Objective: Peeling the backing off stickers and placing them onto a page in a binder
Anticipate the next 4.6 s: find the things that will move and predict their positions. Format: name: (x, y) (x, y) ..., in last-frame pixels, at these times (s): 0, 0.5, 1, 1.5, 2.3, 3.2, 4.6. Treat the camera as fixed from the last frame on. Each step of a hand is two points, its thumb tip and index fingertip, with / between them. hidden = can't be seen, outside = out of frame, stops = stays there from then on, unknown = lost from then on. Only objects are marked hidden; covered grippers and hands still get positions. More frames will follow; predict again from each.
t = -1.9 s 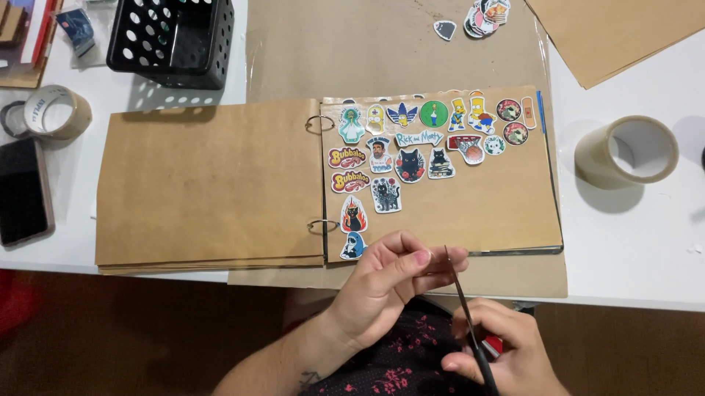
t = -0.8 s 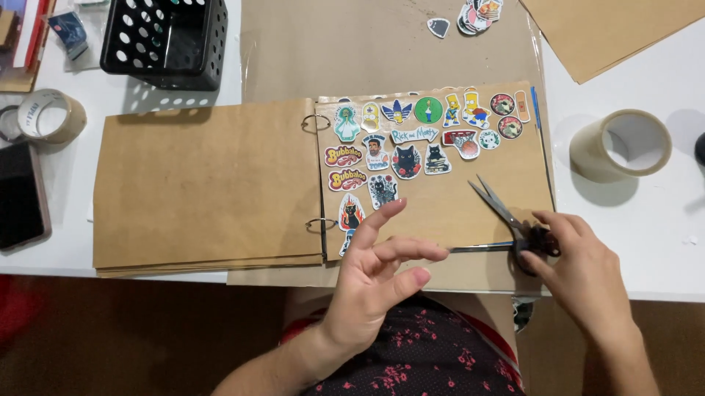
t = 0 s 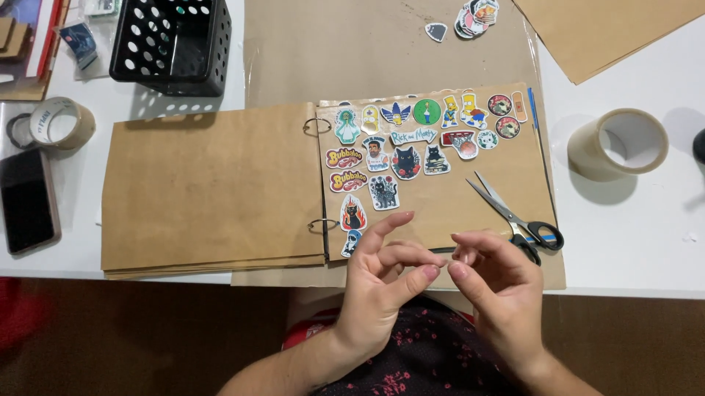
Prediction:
orange cat on books sticker: hidden hidden hidden hidden hidden (488, 15) (412, 223)
small piece of clear tape: (452, 259) (445, 262) (438, 302) (439, 293) (431, 291) hidden hidden
small piece of clear tape: hidden hidden hidden hidden (422, 207) (315, 195) hidden
left hand: (436, 268)/(415, 217) (396, 281)/(345, 257) (422, 301)/(438, 348) (431, 295)/(407, 295) (427, 292)/(422, 211) (313, 226)/(315, 201) (398, 236)/(364, 192)
right hand: (453, 265)/(454, 240) (452, 268)/(449, 267) (442, 285)/(449, 304) (447, 287)/(442, 291) (458, 291)/(440, 287) (482, 21)/outside (420, 237)/(459, 204)

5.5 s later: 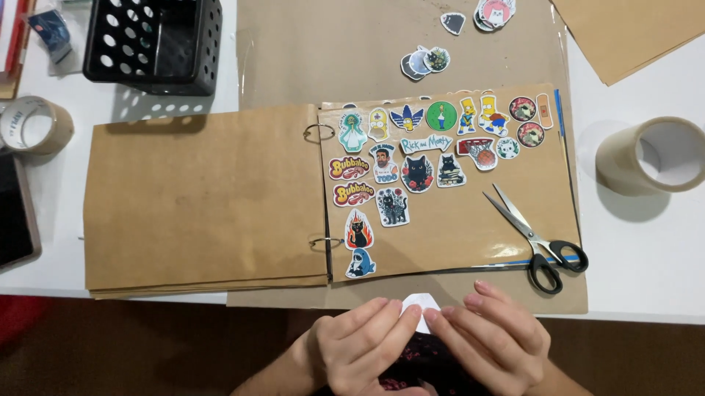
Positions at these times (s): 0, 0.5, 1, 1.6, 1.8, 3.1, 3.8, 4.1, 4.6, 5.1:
orange cat on books sticker: (420, 310) (425, 252) (435, 204) (426, 201) (424, 201) (415, 199) stops
left hand: outside/(415, 320) (401, 277)/(406, 258) (405, 251)/(406, 241) (425, 249)/(431, 228) (427, 250)/(434, 229) (376, 239)/(338, 173) (368, 239)/(385, 148) (369, 237)/(383, 148) (371, 241)/(380, 148) (372, 243)/(380, 148)
right hand: (443, 331)/(431, 315) (448, 275)/(435, 269) (451, 207)/(454, 183) (440, 206)/(449, 185) (438, 204)/(449, 186) (425, 215)/(418, 201) (407, 202)/(410, 201) (407, 207)/(410, 207) (394, 208)/(401, 186) (397, 205)/(405, 178)

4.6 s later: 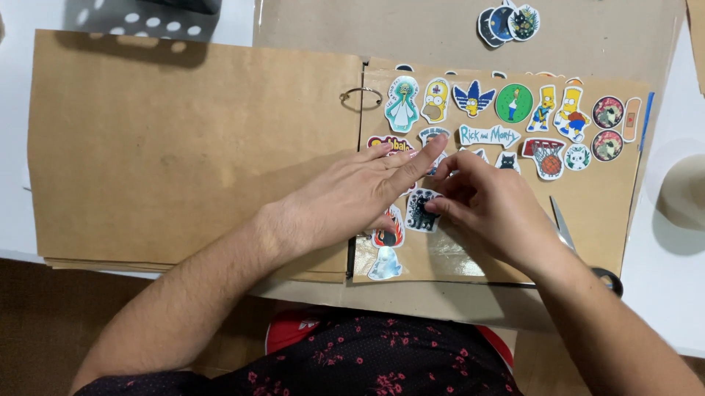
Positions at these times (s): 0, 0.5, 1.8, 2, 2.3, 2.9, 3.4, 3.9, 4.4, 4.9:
standing black cat with flowers sticker: (423, 210) (424, 208) (423, 207) (423, 208) (423, 208) (427, 208) (422, 208) (422, 207) (424, 207) (437, 214)
left hand: (393, 240)/(437, 142) (394, 242)/(437, 142) (395, 241)/(440, 140) (402, 218)/(417, 101) (373, 183)/(372, 84) (381, 205)/(414, 111) (385, 187)/(430, 103) (387, 184)/(422, 87) (381, 179)/(411, 81) (383, 187)/(402, 72)
right hand: (428, 208)/(441, 184) (431, 205)/(447, 174) (433, 260)/(423, 218) (434, 251)/(425, 217) (418, 245)/(419, 209) (450, 219)/(449, 200) (425, 221)/(425, 181) (421, 219)/(424, 184) (420, 219)/(427, 187) (451, 211)/(454, 191)

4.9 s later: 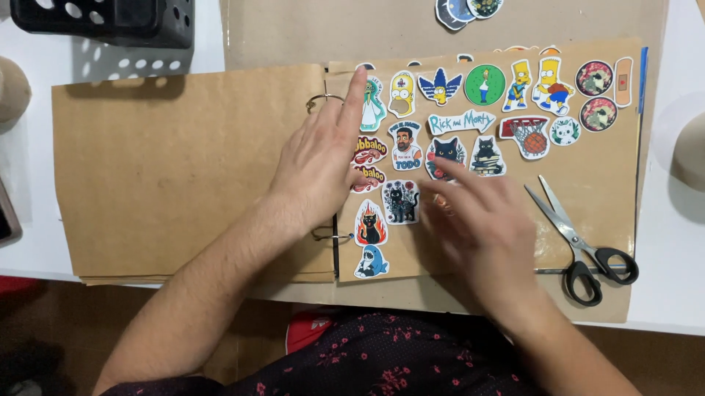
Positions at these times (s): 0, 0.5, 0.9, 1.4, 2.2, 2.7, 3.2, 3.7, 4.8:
small piece of clear tape: hidden hidden hidden hidden hidden (487, 253) (521, 292) (538, 290) (490, 327)
left hand: (365, 184)/(361, 71) (400, 184)/(469, 133) (398, 204)/(461, 125) (401, 205)/(458, 127) (403, 205)/(462, 129) (445, 275)/(465, 253) (487, 326)/(512, 307) (495, 343)/(523, 308) (463, 387)/outside
right hand: (424, 203)/(423, 182) (445, 209)/(468, 194) (462, 196)/(461, 196) (448, 196)/(449, 202) (458, 226)/(439, 196) (497, 237)/(496, 203) (546, 294)/(528, 265) (558, 294)/(559, 263) (502, 331)/(497, 333)

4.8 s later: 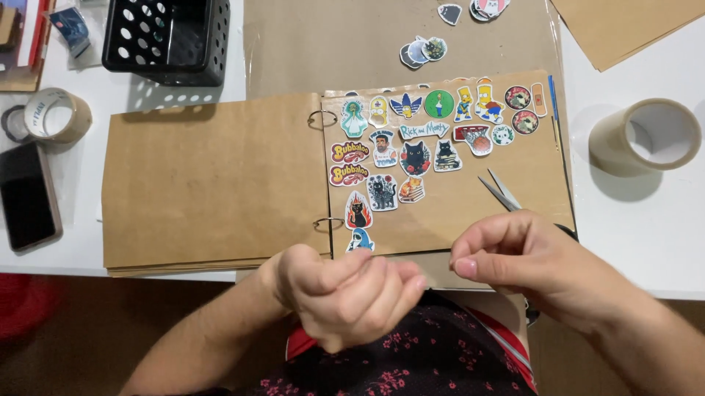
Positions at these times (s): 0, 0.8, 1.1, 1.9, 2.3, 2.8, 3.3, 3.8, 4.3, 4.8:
round dark blue sticker: (418, 51) (418, 51) (418, 51) (418, 51) (418, 51) (418, 51) (423, 36) (429, 50) (413, 58) (415, 104)
round black cat in foliage sticker: (435, 48) (435, 48) (435, 48) (435, 48) (433, 45) (462, 56) (463, 52) stops
black cat silhouette sticker: (407, 56) (407, 56) (407, 56) (407, 56) (407, 56) (407, 56) (407, 53) (400, 71) (357, 107) (359, 76)
small piece of clear tape: (449, 267) (441, 252) (438, 256) hidden hidden hidden hidden hidden hidden hidden
left hand: (418, 273)/(421, 277) (436, 253)/(422, 219) (435, 255)/(425, 194) (371, 233)/(396, 225) (302, 212)/(324, 215) (305, 209)/(322, 209) (304, 220)/(317, 215) (363, 160)/(348, 128) (352, 122)/(345, 102) (355, 72)/(352, 63)
right hand: (458, 268)/(456, 273) (453, 268)/(456, 270) (454, 273)/(449, 259) (465, 172)/(465, 156) (425, 57)/(444, 14) (466, 42)/(472, 12) (418, 50)/(433, 15) (427, 65)/(440, 34) (408, 74)/(422, 42) (411, 122)/(432, 86)

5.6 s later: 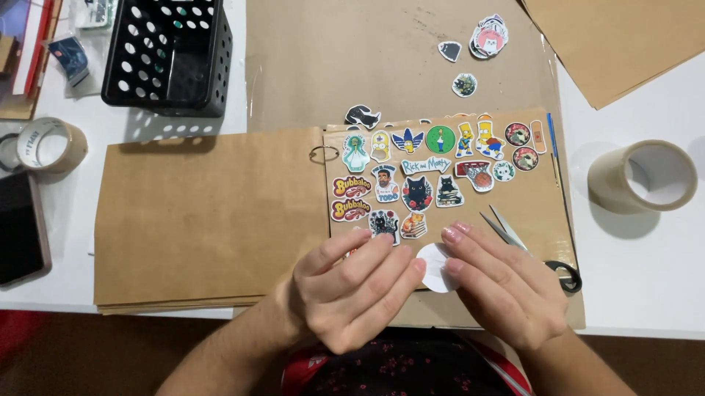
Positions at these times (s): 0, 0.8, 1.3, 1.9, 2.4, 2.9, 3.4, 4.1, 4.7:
round dark blue sticker: (437, 267) (412, 313) (435, 291) (447, 291) (444, 229) (437, 262) (447, 240) (440, 224) (440, 221)
left hand: (407, 282)/(419, 263) (399, 320)/(405, 314) (415, 287)/(423, 284) (435, 289)/(408, 275) (451, 309)/(426, 244) (436, 265)/(427, 256) (442, 267)/(419, 251) (439, 256)/(429, 230) (451, 275)/(434, 226)
right hand: (450, 268)/(455, 259) (438, 329)/(417, 312) (450, 292)/(449, 284) (469, 283)/(465, 289) (459, 225)/(472, 201) (453, 265)/(446, 261) (461, 240)/(462, 233) (450, 222)/(471, 206) (456, 232)/(444, 216)

